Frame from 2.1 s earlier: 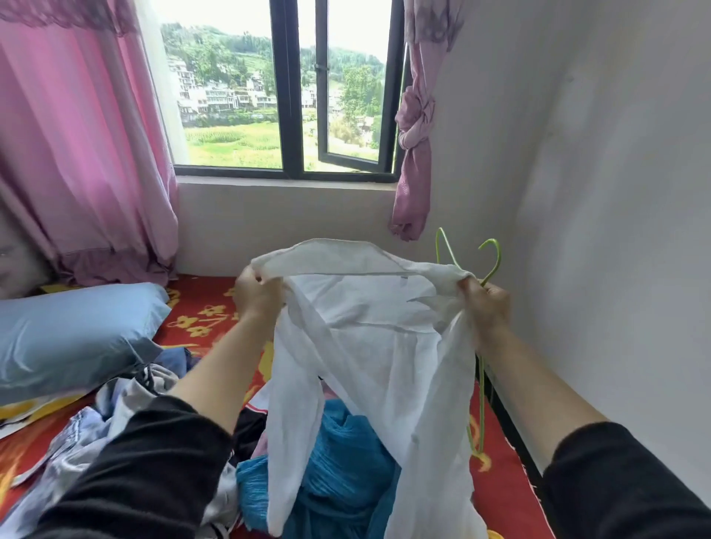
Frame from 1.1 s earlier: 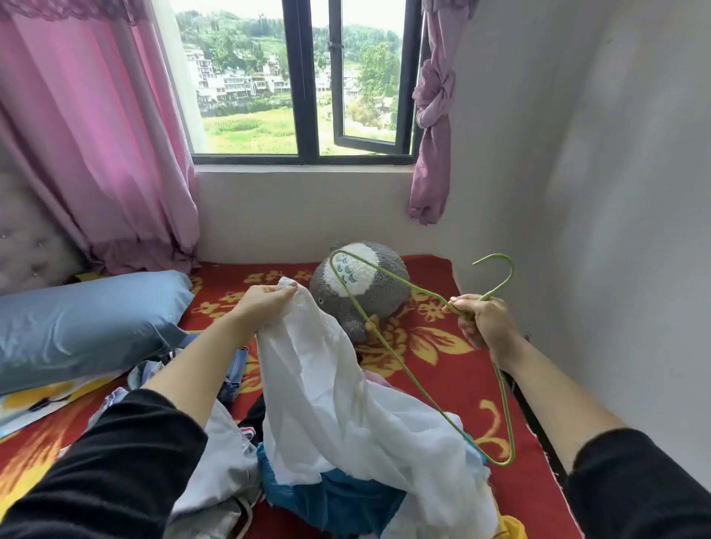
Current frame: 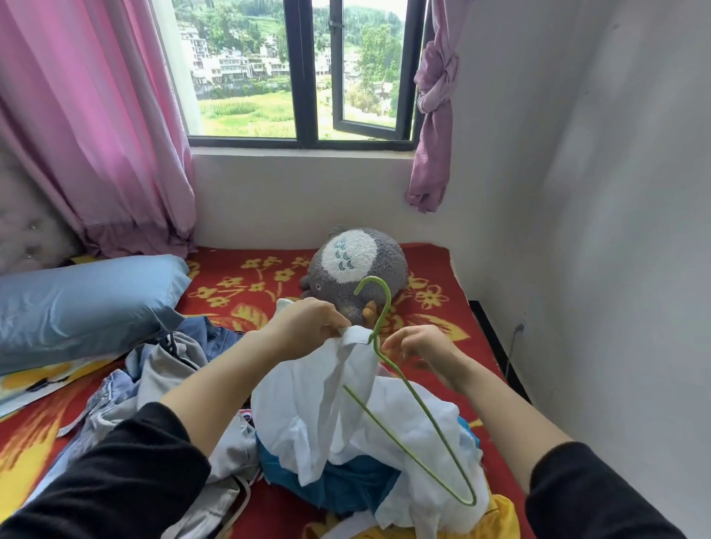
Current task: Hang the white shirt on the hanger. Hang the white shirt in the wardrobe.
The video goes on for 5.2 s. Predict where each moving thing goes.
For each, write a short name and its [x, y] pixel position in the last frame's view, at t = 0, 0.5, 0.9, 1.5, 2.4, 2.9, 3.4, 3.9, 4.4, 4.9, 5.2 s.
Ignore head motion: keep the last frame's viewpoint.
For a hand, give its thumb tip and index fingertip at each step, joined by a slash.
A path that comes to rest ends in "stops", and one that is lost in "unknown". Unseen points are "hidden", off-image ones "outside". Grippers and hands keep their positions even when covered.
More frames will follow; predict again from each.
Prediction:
white shirt: [361, 417] [365, 422] [373, 418] [370, 411] [366, 415] [271, 410] outside hidden hidden hidden hidden
green hanger: [378, 383] [381, 388] [372, 385] [358, 350] [346, 327] [176, 341] hidden hidden hidden hidden hidden
left hand: [337, 327]/[351, 330] [347, 327]/[361, 328] [334, 333]/[351, 333] [322, 317]/[333, 315] [308, 324]/[318, 314] [118, 353]/[123, 335] unknown
right hand: [395, 356]/[383, 354] [366, 348]/[358, 356] [416, 365]/[423, 366] [490, 364]/[484, 360] [404, 331]/[391, 301] [254, 295]/[245, 269] outside unknown

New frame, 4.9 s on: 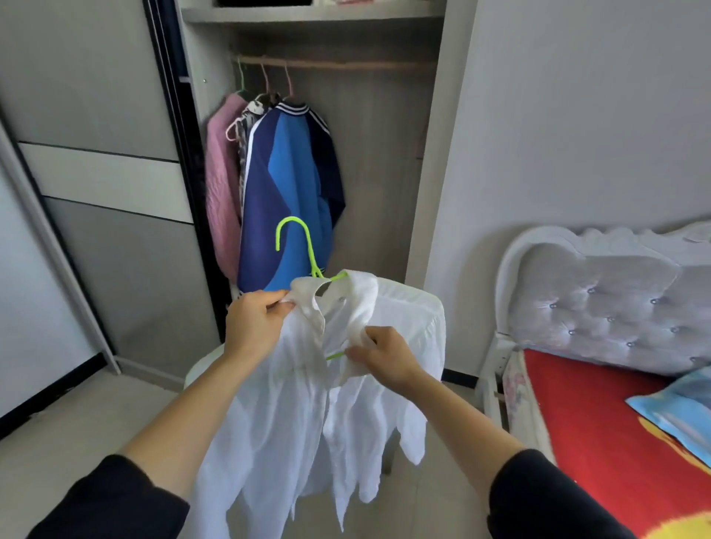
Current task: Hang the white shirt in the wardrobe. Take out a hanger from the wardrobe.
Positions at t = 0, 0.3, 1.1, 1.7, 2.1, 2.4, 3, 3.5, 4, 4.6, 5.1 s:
white shirt: [317, 406] [371, 380] [332, 254] [309, 163] [307, 122] [292, 111] [262, 103] [293, 88] stops
green hanger: [324, 306] [367, 294] [352, 225] [347, 143] [338, 103] [325, 91] [299, 111] [305, 83] [305, 83] [305, 83] hidden
pink hanger: hidden hidden [434, 117] [434, 117] [434, 117] [434, 117] [434, 117] [434, 117] [429, 120] [402, 118] [382, 174]
left hand: [288, 303]/[285, 307] [329, 291]/[334, 281] [308, 234]/[321, 213] [332, 158]/[339, 136] [319, 114]/[323, 89] [301, 82]/[301, 54] [292, 76]/[297, 54] [339, 75]/[344, 54] [368, 84]/[370, 54] [369, 88]/[371, 53] [381, 142]/[387, 127]
right hand: [352, 351]/[371, 356] [410, 304]/[407, 306] [368, 218]/[370, 226] [367, 131]/[370, 138] [350, 87]/[355, 90] [336, 82]/[342, 81] [302, 92]/[307, 102] [365, 105]/[367, 108] [431, 106]/[439, 96] [407, 92]/[410, 94] [388, 150]/[387, 163]

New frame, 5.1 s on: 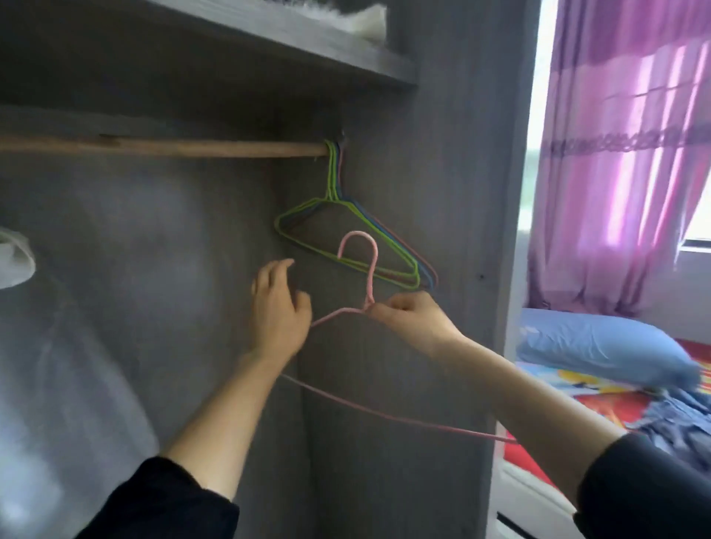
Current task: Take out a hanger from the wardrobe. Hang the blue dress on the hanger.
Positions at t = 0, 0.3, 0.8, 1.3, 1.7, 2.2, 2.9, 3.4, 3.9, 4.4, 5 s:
pink hanger: [372, 356] [519, 520] outside outside outside outside outside outside outside outside outside
left hand: [298, 295]/[288, 262] [429, 447]/[440, 432] outside outside outside outside outside outside outside outside outside
right hand: [363, 306]/[386, 331] [517, 443]/[583, 506] outside unknown

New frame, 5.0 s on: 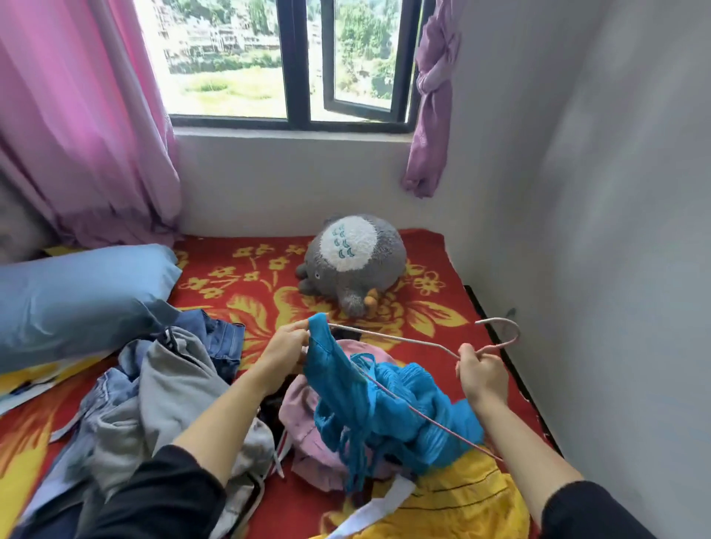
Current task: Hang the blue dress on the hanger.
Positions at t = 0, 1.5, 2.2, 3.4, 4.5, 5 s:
pink hanger: [433, 378] [342, 396] [281, 388] [296, 365] [230, 281] outside
blue dress: [383, 411] [363, 433] [353, 427] [372, 412] [341, 384] outside
left hand: [307, 342]/[331, 325] [293, 357]/[296, 368] [219, 365]/[219, 380] [273, 319]/[272, 347] [184, 237]/[199, 276] unknown
right hand: [465, 348]/[453, 374] [365, 363]/[333, 366] [387, 377]/[390, 377] [443, 359]/[444, 361] [359, 250]/[357, 221] [19, 275]/[58, 298]

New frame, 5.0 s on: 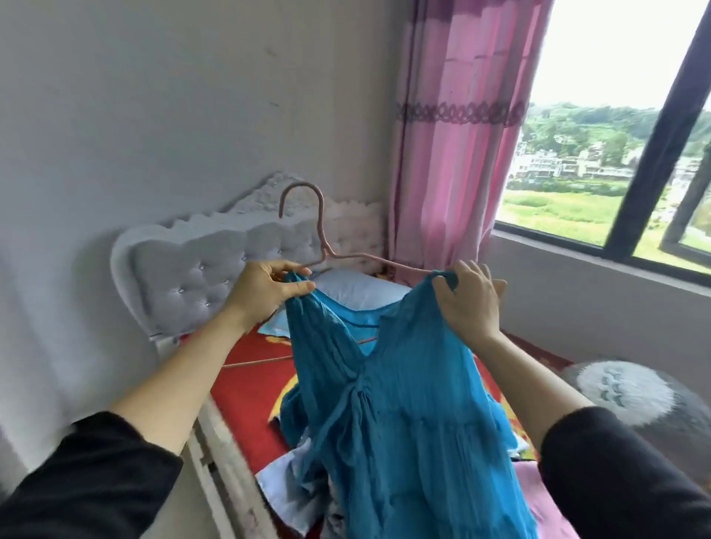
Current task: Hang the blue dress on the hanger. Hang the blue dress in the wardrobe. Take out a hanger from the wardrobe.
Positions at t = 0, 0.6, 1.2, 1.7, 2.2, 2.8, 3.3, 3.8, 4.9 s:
pink hanger: [328, 289] outside outside outside outside outside outside outside outside
blue dress: [405, 428] outside outside outside outside outside outside outside outside
left hand: [315, 286]/[311, 277] outside outside outside outside outside outside outside outside
right hand: [441, 274]/[447, 288] [131, 256]/[146, 275] outside outside outside outside outside outside outside

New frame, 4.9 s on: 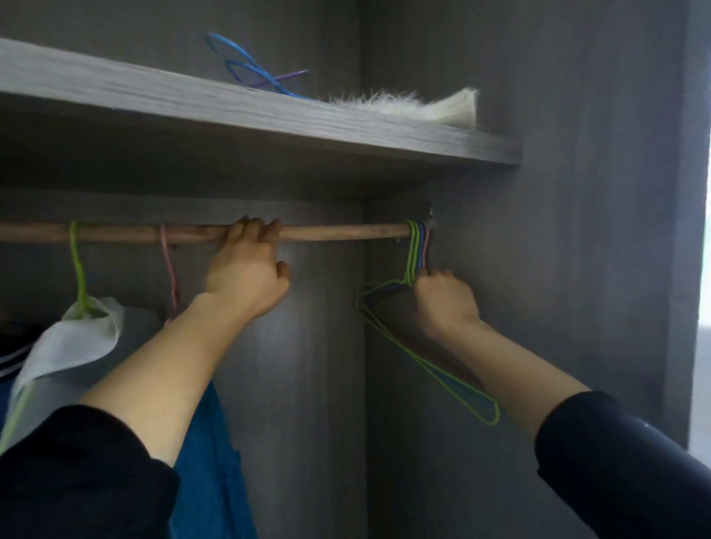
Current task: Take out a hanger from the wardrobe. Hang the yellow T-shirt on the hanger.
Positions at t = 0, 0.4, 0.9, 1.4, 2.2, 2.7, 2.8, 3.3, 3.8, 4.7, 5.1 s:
green hanger: [422, 333] [398, 335] [449, 479] outside hidden hidden hidden hidden hidden hidden hidden
left hand: [282, 260]/[272, 215] [285, 264]/[273, 214] [370, 333]/[335, 298] outside unknown
right hand: [419, 298]/[422, 280] [363, 268]/[374, 287] [412, 409]/[424, 427] outside unknown

